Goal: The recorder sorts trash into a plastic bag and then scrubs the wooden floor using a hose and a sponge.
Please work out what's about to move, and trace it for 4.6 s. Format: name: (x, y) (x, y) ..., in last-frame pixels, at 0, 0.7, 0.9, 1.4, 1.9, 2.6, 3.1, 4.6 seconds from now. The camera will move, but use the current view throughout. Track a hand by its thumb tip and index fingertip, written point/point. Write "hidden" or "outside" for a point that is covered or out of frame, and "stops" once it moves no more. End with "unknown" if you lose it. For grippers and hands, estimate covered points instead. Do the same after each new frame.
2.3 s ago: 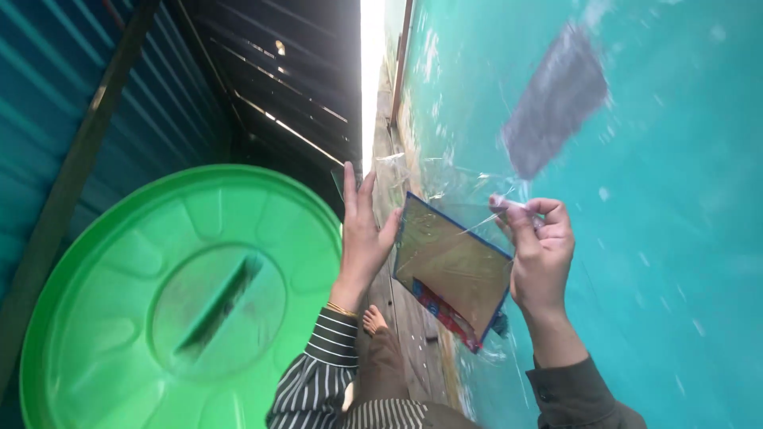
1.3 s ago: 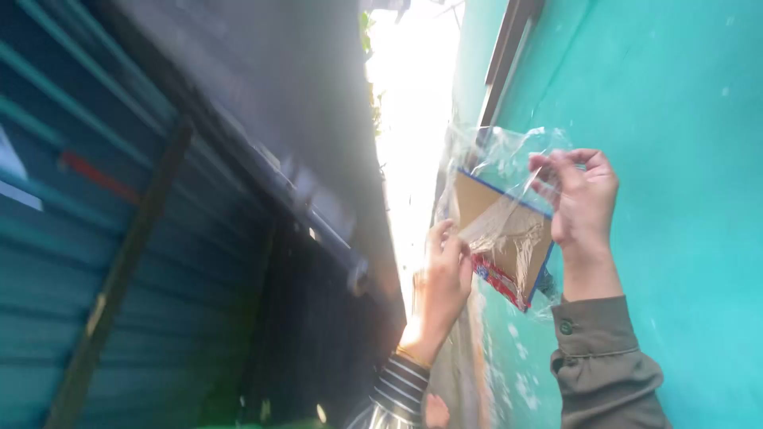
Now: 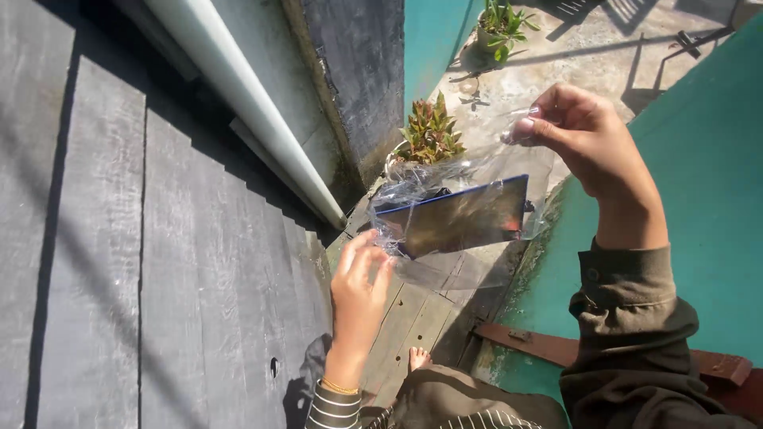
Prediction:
clear plastic bag with cardboard packaging: (455, 212) (550, 81) (576, 43) outside outside outside outside outside
left hand: (391, 261)/(385, 259) (503, 52)/(505, 46) (541, 16)/(544, 10) outside outside outside outside outside
right hand: (527, 124)/(530, 120) (662, 62)/(667, 63) (675, 34)/(674, 40) outside outside outside outside outside

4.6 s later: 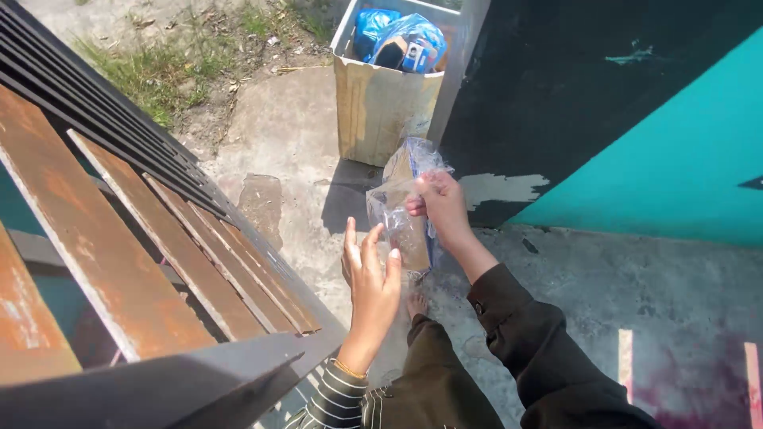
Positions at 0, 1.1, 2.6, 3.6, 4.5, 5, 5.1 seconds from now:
clear plastic bag with cardboard packaging: (405, 209) outside hidden hidden hidden hidden hidden
left hand: (397, 256)/(381, 229) (359, 181)/(350, 175) outside unknown
right hand: (421, 182)/(419, 184) (417, 18)/(429, 12) outside unknown

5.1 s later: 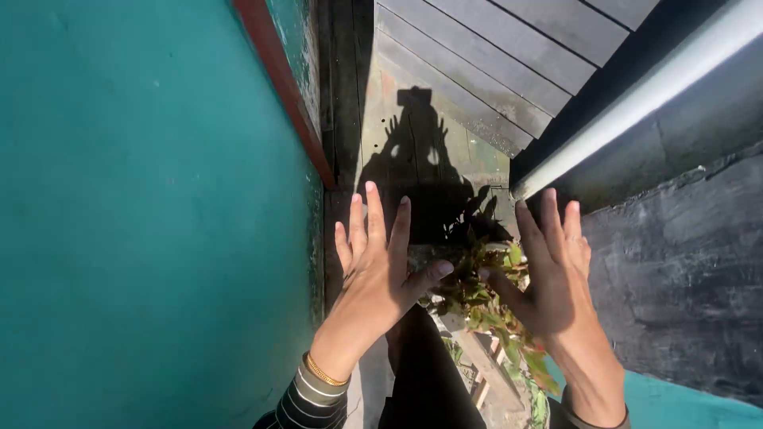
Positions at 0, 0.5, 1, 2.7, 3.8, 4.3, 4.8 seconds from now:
left hand: (447, 258)/(402, 190) outside outside outside outside outside outside
right hand: (489, 264)/(527, 195) outside outside outside outside outside outside

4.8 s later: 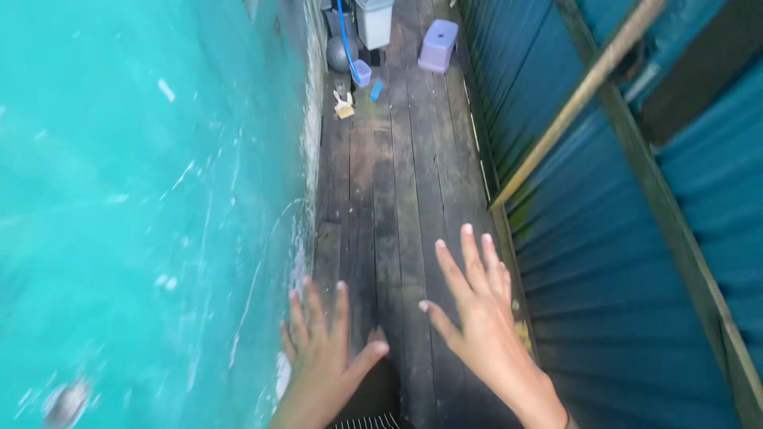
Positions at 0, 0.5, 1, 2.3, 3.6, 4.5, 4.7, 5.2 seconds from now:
black trash bag: hidden hidden outside outside outside (350, 0) outside outside
left hand: (384, 340)/(338, 281) (455, 89)/(418, 54) outside outside outside outside/(348, 7) outside outside
right hand: (426, 300)/(444, 238) (475, 98)/(492, 49) outside outside outside outside outside outside

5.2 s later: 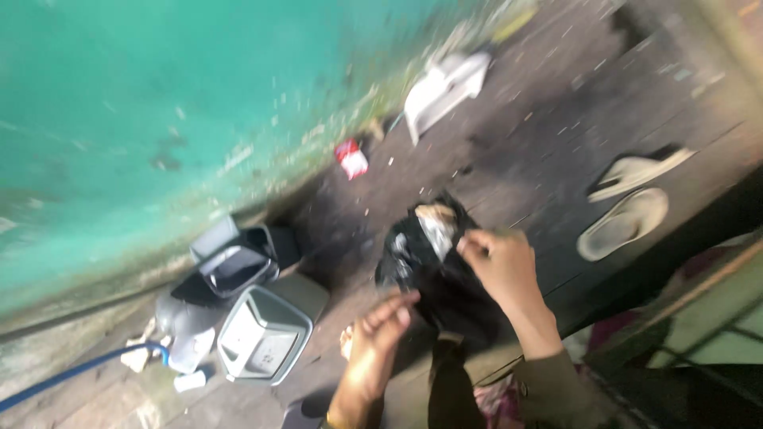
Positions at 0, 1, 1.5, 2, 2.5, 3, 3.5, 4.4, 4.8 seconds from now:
black trash bag: (434, 262) outside outside outside outside outside outside outside outside
left hand: (405, 312)/(407, 296) outside outside outside outside outside outside outside outside
right hand: (465, 236)/(469, 227) outside outside outside outside outside outside outside outside

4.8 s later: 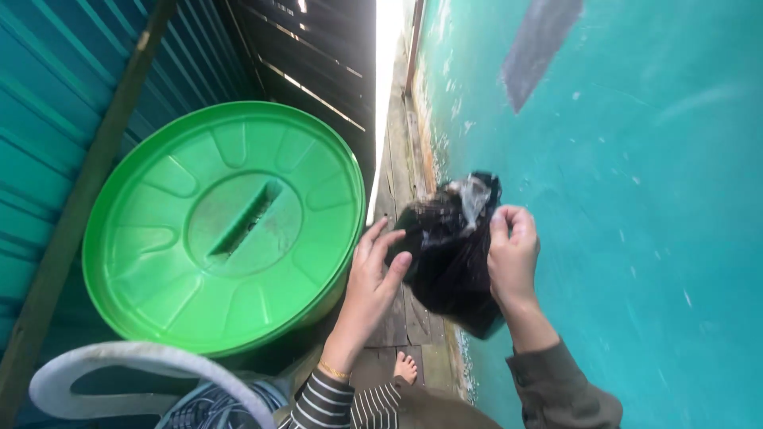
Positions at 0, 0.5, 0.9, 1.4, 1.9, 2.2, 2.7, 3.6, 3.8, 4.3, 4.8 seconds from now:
black trash bag: (453, 253) (426, 70) outside outside outside outside outside outside outside outside outside
left hand: (409, 262)/(403, 240) (416, 57)/(399, 47) outside outside outside outside outside outside outside outside outside
right hand: (497, 214)/(495, 218) (468, 25)/(466, 25) outside outside outside outside outside outside outside outside outside

